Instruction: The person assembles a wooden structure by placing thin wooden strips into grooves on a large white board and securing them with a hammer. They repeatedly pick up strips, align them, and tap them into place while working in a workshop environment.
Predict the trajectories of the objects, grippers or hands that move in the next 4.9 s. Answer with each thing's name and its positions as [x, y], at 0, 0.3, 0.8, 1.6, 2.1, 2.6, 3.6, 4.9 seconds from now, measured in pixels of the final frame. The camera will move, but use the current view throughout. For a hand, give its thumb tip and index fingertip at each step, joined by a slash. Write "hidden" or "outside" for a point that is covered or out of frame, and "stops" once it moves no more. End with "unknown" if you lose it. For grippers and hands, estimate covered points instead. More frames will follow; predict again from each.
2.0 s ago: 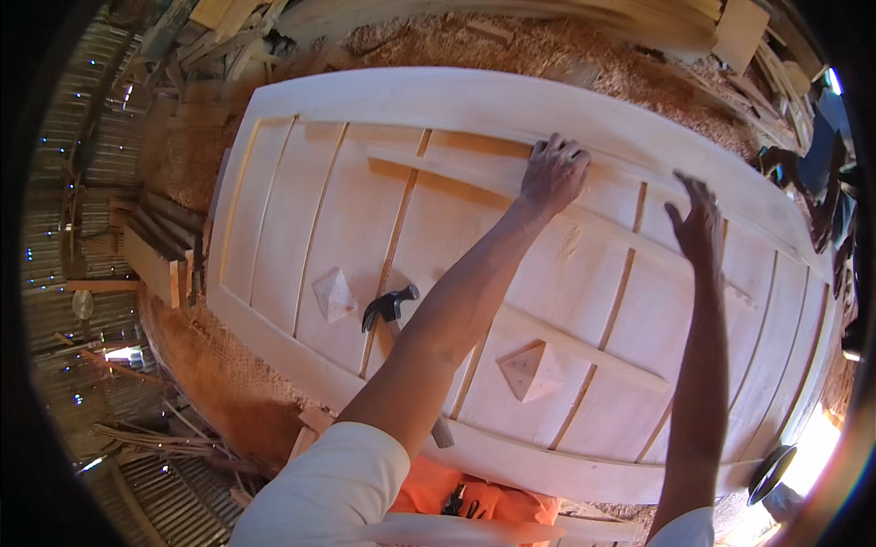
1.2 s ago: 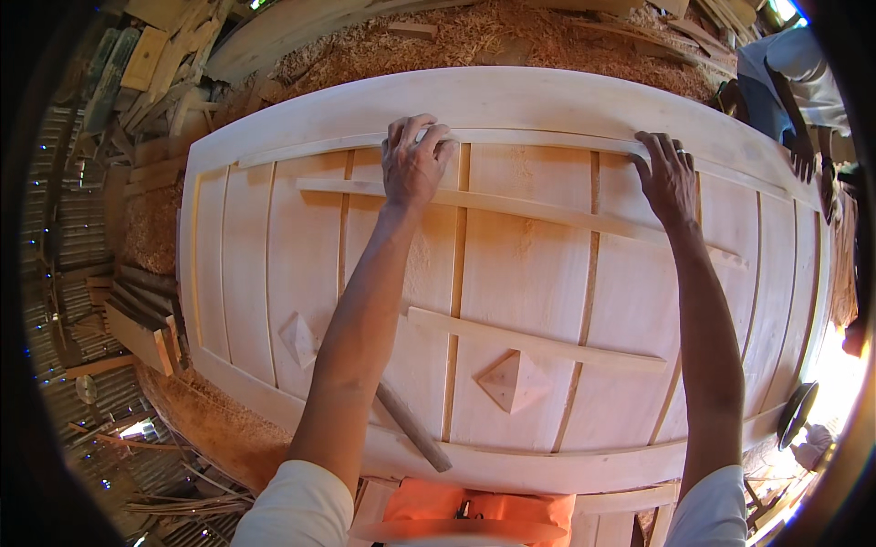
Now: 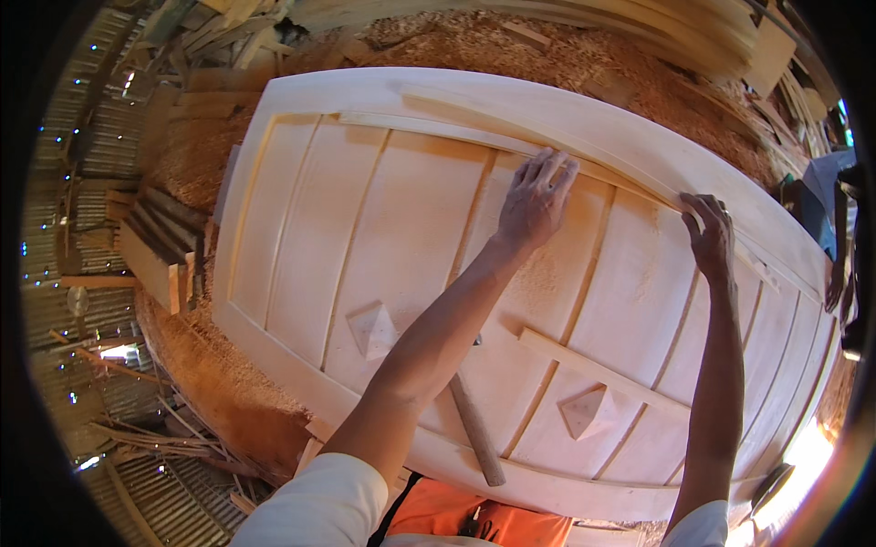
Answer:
long thin wooden strip: [602, 176] [602, 176] [622, 179] [585, 185] [582, 184] [562, 172] [541, 166] [601, 182]
medium-length thin wooden strip: [609, 161] [635, 171] [632, 193] [588, 167] [580, 167] [561, 159] [538, 154] [603, 169]
left hand: [565, 193]/[572, 165] [574, 183]/[578, 156] [557, 186]/[567, 169] [552, 182]/[557, 161] [550, 194]/[557, 169] [523, 173]/[519, 144] [471, 160]/[443, 128] [432, 403]/[432, 390]
right hand: [688, 214]/[685, 197] [693, 204]/[691, 188] [674, 204]/[670, 186] [666, 207]/[662, 190] [659, 226]/[655, 201] [647, 210]/[642, 191] [644, 210]/[645, 192] [767, 480]/[779, 472]

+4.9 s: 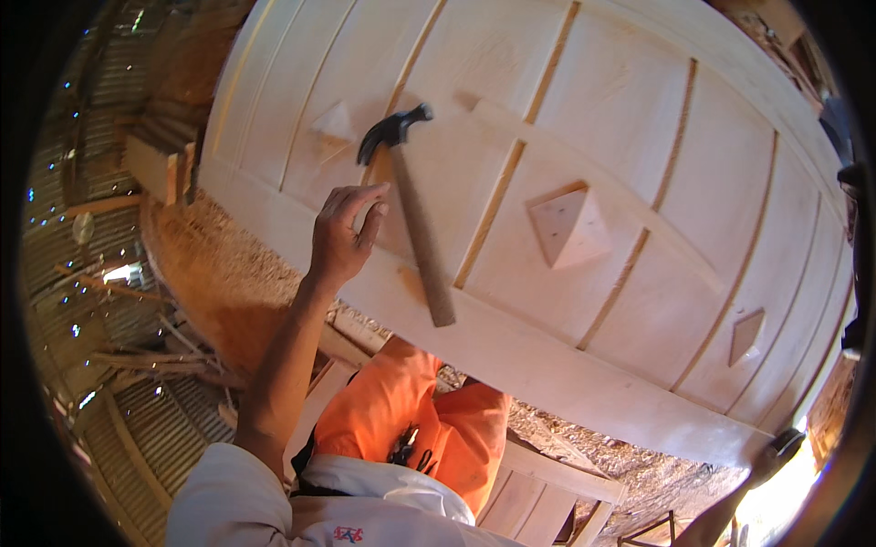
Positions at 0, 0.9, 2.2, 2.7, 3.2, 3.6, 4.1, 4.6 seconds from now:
round dark bowl: [780, 451] [718, 422] [439, 28] [443, 27] [443, 27] [443, 27] [481, 67] [473, 67]
pale wooden pyramid block: hidden [714, 396] [443, 42] outside [411, 152] [360, 132] stops
tan wooden pyramid block: hidden [698, 428] hidden [503, 35] [432, 196] [339, 180] stops
pale square wooden block: hidden hidden hidden [456, 57] [342, 55] [334, 89] [326, 128] [326, 128]
left hand: [379, 208]/[382, 191] [657, 354]/[656, 324] [390, 47]/[385, 38] [444, 88]/[463, 39] [351, 83]/[346, 41] [386, 89]/[395, 78] [457, 96]/[460, 100] [443, 87]/[446, 90]
right hand: [772, 448]/[784, 442] [658, 404]/[677, 394] [450, 62]/[469, 29] [525, 8]/[538, 29] [437, 150]/[452, 172] [462, 76]/[474, 85] [501, 113]/[502, 105] [479, 120]/[487, 114]

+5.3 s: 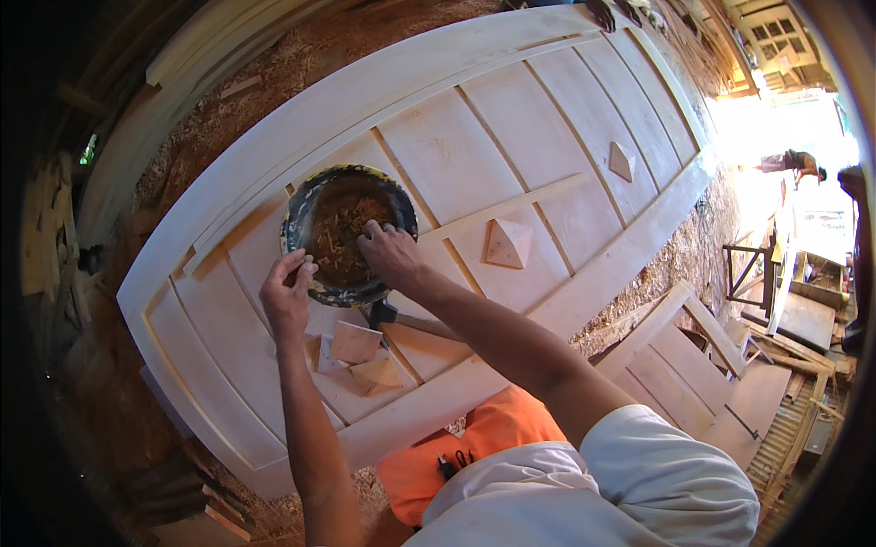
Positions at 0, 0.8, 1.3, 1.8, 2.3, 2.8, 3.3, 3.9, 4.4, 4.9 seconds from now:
long thin wooden strip: [397, 107] [397, 107] [362, 139] [371, 132] [352, 136] [352, 136] [359, 142] [365, 152] [354, 157] [344, 161]
claw hammer with wooden handle: [422, 324] [416, 318] [447, 315] [445, 311] [452, 311] [441, 314] [421, 280] [298, 166] [304, 179] [319, 169]
left hand: [307, 264]/[302, 253] [247, 285]/[243, 280] [255, 232]/[252, 226] [257, 223]/[255, 215] [281, 300]/[277, 298] [239, 265]/[234, 262] [235, 243]/[230, 243] [243, 238]/[237, 239] [218, 259]/[210, 259] [214, 259]/[207, 262]
right hand: [370, 254]/[369, 250] [443, 327]/[435, 307] [476, 324]/[474, 306] [474, 292]/[476, 287] [417, 221]/[414, 215] [433, 294]/[437, 282] [445, 287]/[452, 287] [321, 182]/[307, 180] [310, 207]/[297, 197] [313, 203]/[303, 198]

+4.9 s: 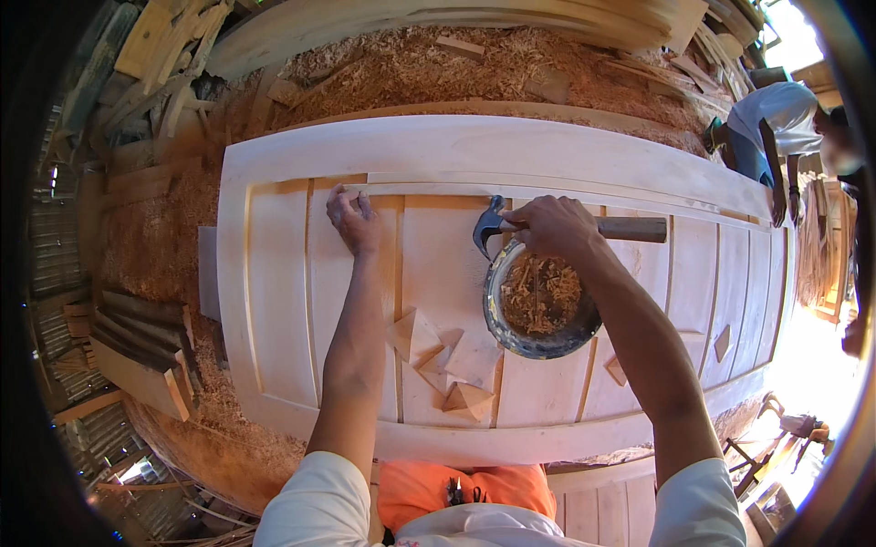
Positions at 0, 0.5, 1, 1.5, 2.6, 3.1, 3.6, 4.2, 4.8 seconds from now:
claw hammer with wooden handle: [568, 226] [556, 227] [556, 233] [450, 223] [378, 225] [427, 237] [432, 231] [383, 220] [348, 221]
left hand: [367, 195]/[358, 194] [360, 195]/[355, 188] [360, 203]/[358, 198] [361, 192]/[356, 185] [362, 188]/[359, 185] [361, 189]/[357, 184] [413, 193]/[407, 181] [415, 191]/[407, 176] [415, 193]/[404, 172]
right hand: [524, 235]/[511, 220] [531, 235]/[516, 214] [526, 238]/[512, 218] [468, 244]/[468, 216] [414, 259]/[426, 267] [451, 270]/[461, 276] [454, 251]/[462, 268] [434, 247]/[450, 257] [394, 230]/[413, 238]

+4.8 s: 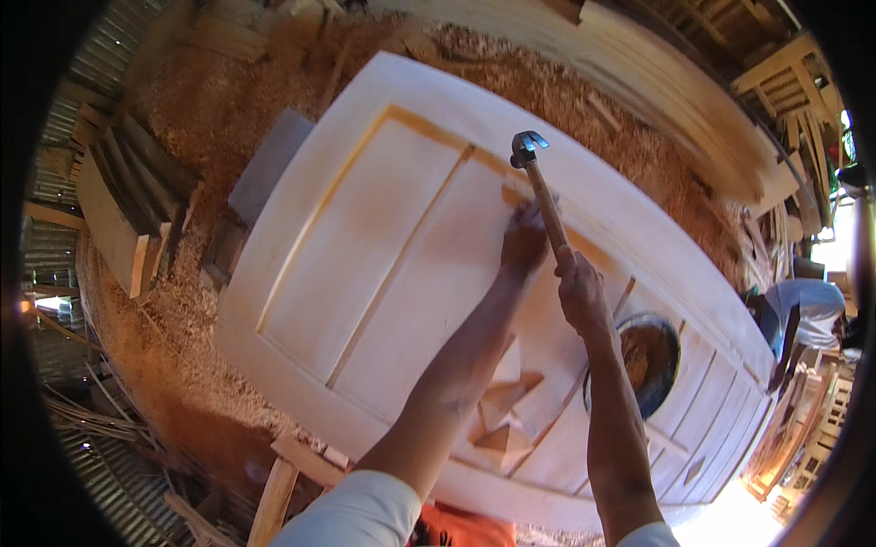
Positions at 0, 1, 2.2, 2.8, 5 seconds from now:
claw hammer with wooden handle: [550, 219] [565, 230] [625, 384] [433, 323] [585, 389]
round dark bowl: [638, 366] [638, 366] [568, 367] [370, 304] [380, 306]
left hand: [552, 224]/[555, 199] [549, 218]/[550, 203] [524, 388]/[526, 384] [365, 335]/[368, 321] [540, 283]/[538, 274]
right hand: [566, 252]/[563, 268] [590, 272]/[585, 298] [596, 395]/[602, 398] [414, 356]/[431, 352] [568, 404]/[572, 396]

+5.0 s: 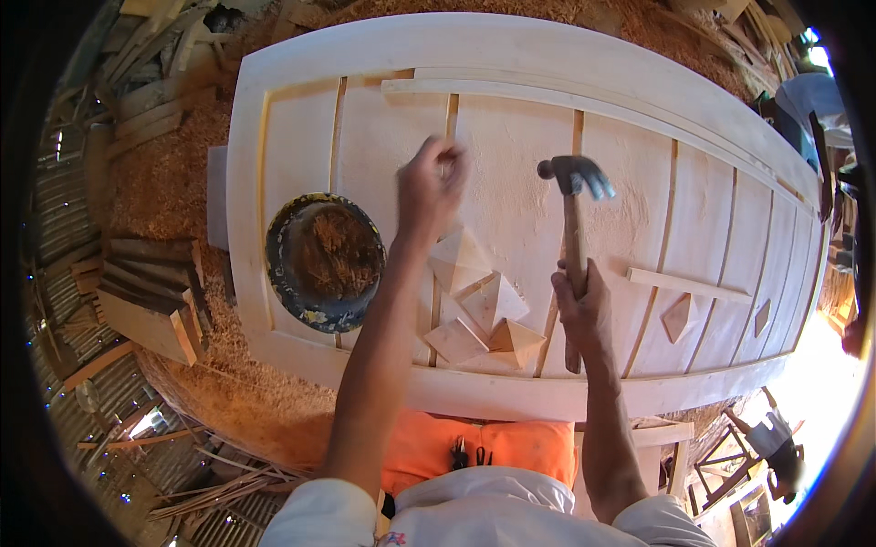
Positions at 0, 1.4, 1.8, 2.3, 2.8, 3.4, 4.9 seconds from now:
long thin wooden strip: [616, 114] [616, 109] [596, 101] [619, 109] [622, 110] [617, 111] [664, 123]
claw hammer with wooden handle: [574, 253] [593, 205] [608, 179] [558, 156] [577, 159] [595, 170] [662, 283]
left hand: [461, 159]/[457, 151] [510, 92]/[513, 77] [510, 96]/[507, 69] [511, 100]/[501, 63] [511, 97]/[499, 62] [499, 108]/[493, 84] [625, 111]/[624, 103]
right hand: [557, 276]/[564, 265] [598, 259]/[578, 270] [601, 244]/[579, 247] [574, 205]/[575, 223] [595, 191]/[596, 217] [606, 217]/[602, 237] [644, 326]/[645, 330]

